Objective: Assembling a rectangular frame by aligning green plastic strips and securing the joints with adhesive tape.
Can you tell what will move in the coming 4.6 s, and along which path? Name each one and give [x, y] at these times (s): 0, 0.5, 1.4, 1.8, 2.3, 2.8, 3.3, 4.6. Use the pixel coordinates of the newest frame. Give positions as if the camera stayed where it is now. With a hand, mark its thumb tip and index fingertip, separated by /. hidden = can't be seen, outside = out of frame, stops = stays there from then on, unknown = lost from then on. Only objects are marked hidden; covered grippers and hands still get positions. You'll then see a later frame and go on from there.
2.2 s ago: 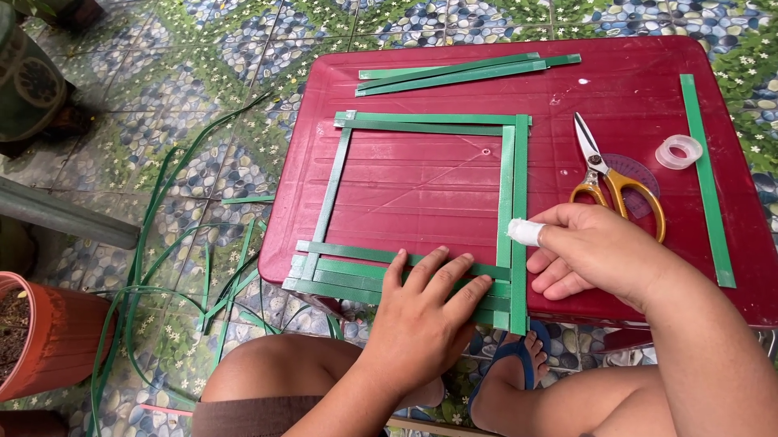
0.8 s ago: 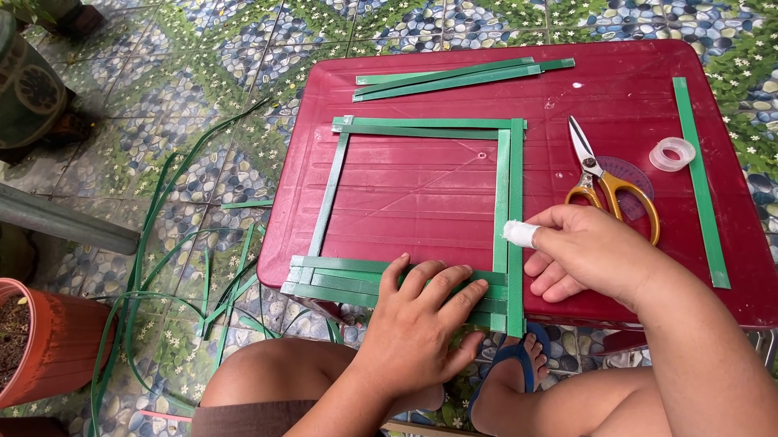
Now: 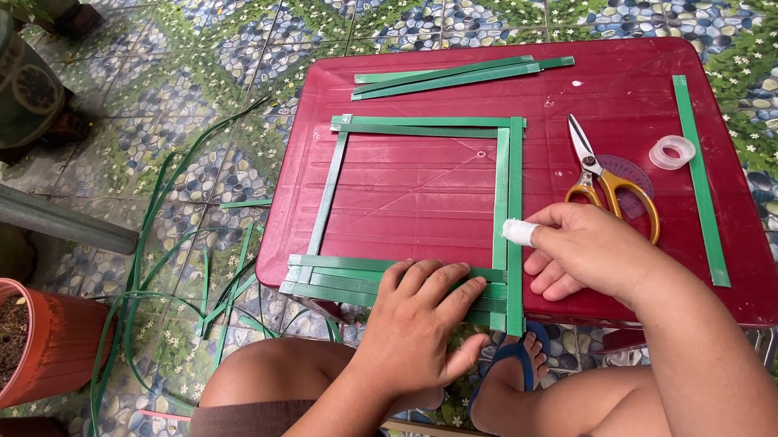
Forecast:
left hand: [485, 334]/[481, 281] [472, 307]/[469, 280] [456, 284]/[468, 272] [453, 288]/[449, 281] [453, 290]/[445, 275] [454, 279]/[452, 273] [462, 313]/[454, 305] [458, 276]/[447, 259]

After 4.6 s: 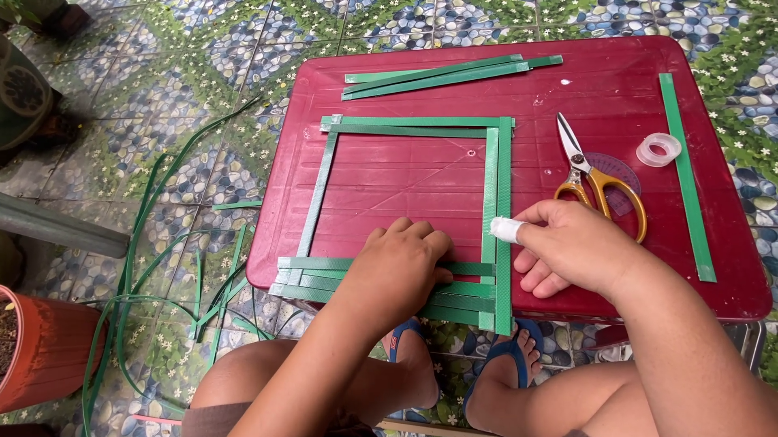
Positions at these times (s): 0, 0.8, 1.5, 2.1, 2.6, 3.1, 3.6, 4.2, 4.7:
left hand: [448, 274]/[437, 258] [429, 262]/[438, 254] [443, 288]/[436, 271] [443, 289]/[435, 273] [439, 294]/[435, 274] [433, 289]/[436, 275] [406, 283]/[453, 277] [408, 280]/[449, 273] [412, 281]/[448, 271]
right hand: [517, 231]/[508, 232] [521, 230]/[510, 230] [514, 228]/[503, 232] [511, 232]/[503, 229] [500, 248]/[505, 230] [500, 238]/[494, 240] [507, 238]/[495, 232] [508, 237]/[496, 228] [508, 236]/[496, 226]

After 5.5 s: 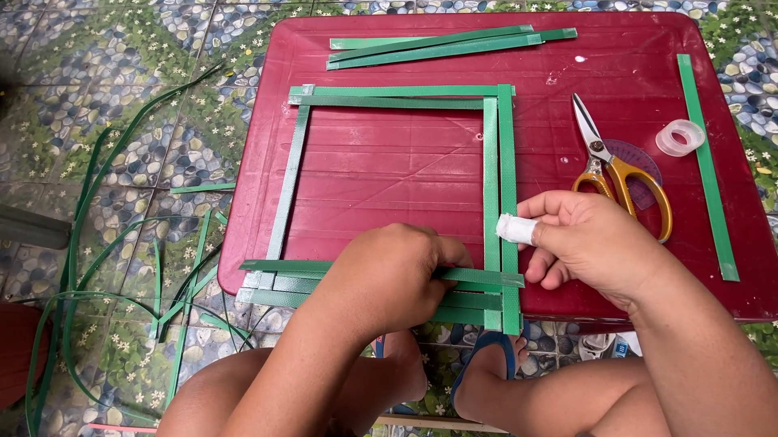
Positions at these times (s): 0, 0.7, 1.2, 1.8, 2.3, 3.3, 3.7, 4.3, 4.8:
green plastic strip frame: [391, 205] [391, 204] [390, 205] [391, 206] [404, 211] [407, 213] [408, 213] [406, 214] [398, 217]
dark green plastic strip: [383, 271] [382, 270] [383, 270] [383, 271] [397, 275] [385, 271] [382, 271] [140, 273] [201, 250]
left hand: [427, 287]/[455, 275] [445, 293]/[454, 276] [445, 294]/[451, 278] [445, 294]/[453, 279] [444, 292]/[468, 274] [426, 283]/[436, 269] [429, 279]/[425, 266] [250, 254]/[224, 274] [256, 267]/[250, 274]
right hand: [525, 231]/[508, 222] [526, 232]/[508, 220] [526, 232]/[508, 220] [524, 229]/[508, 219] [532, 232]/[519, 215] stops

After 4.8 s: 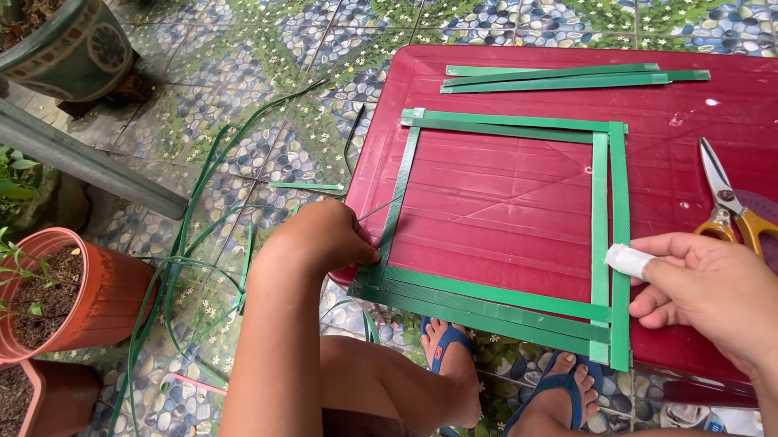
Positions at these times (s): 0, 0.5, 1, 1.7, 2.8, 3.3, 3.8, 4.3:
green plastic strip frame: [500, 235] [496, 229] [498, 237] [396, 15] [469, 211] [480, 206] [492, 213] [492, 213]
dark green plastic strip: [326, 237] [303, 308] [288, 309] [124, 274] [286, 311] [306, 299] [429, 276] [498, 301]
green plastic strip: [496, 294] [496, 294] [496, 294] [496, 294] [717, 194] outside outside outside
left hand: [367, 260]/[360, 265] [386, 338]/[385, 265] [341, 306]/[369, 282] [200, 204]/[210, 202] [316, 270]/[311, 290] [345, 287]/[339, 290] [476, 285]/[466, 277] [582, 361]/[580, 277]
right hand: [637, 267]/[626, 250] [681, 243]/[667, 240] outside outside outside outside outside outside

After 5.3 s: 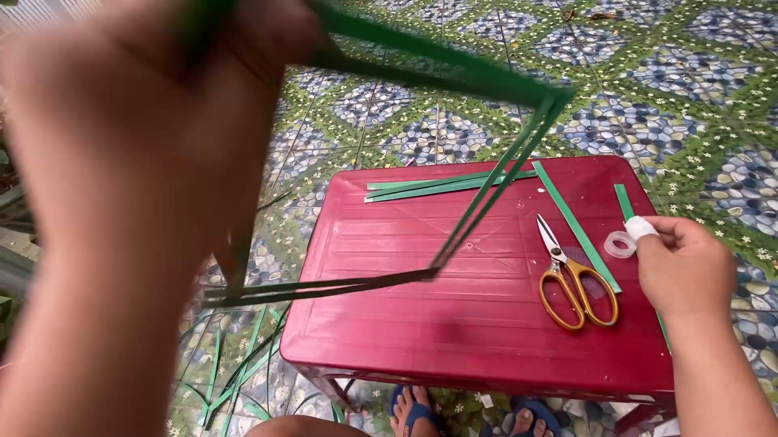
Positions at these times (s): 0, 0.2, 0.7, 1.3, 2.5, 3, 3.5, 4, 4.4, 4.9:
green plastic strip frame: [365, 170] [364, 166] [383, 295] [431, 294] hidden [402, 291] [406, 292] [407, 285] stops
dark green plastic strip: [207, 24] [155, 175] [295, 406] [322, 399] hidden [403, 396] [400, 381] [422, 355] [387, 292] [361, 285]
green plastic strip: [627, 206] [627, 206] [627, 206] [627, 206] [627, 206] [627, 206] [627, 206] [648, 270] [685, 274] [606, 276]
left hand: [290, 72]/[279, 127] [148, 97]/[167, 136] [267, 346]/[284, 344] [359, 389]/[341, 411] unknown
right hand: [637, 229]/[640, 226] [634, 229]/[636, 228] [618, 231]/[623, 231] [612, 240]/[615, 237] [646, 242]/[652, 245] [648, 245]/[653, 244] [657, 255]/[675, 263] [651, 275]/[699, 272] [701, 288]/[710, 294] unknown

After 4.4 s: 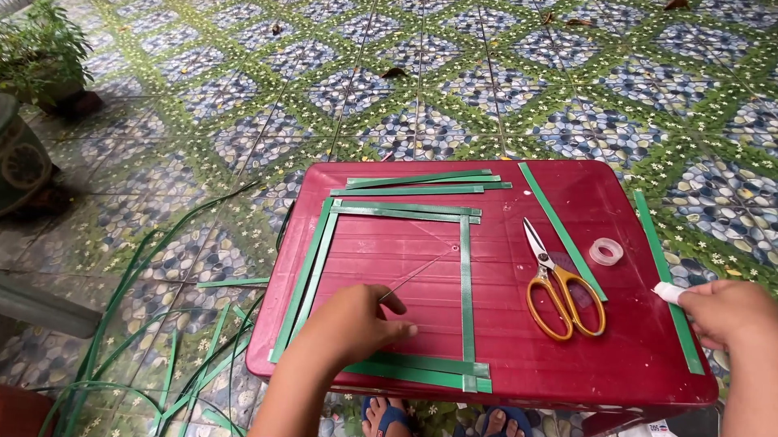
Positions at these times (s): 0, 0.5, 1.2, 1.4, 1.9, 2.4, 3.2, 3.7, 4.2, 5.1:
dark green plastic strip: [371, 302] [342, 293] [361, 298] [364, 299] [377, 305] [372, 288] [354, 269] [365, 273] stops
green plastic strip: [667, 283] [598, 286] [480, 291] [477, 287] [470, 291] stops
left hand: [415, 332]/[401, 319] [378, 304]/[368, 295] [388, 308]/[376, 308] [392, 308]/[376, 310] [404, 315]/[382, 321] [383, 296]/[385, 293] [353, 273]/[372, 279] [364, 278]/[366, 297] [364, 279]/[371, 296] [367, 276]/[384, 286]

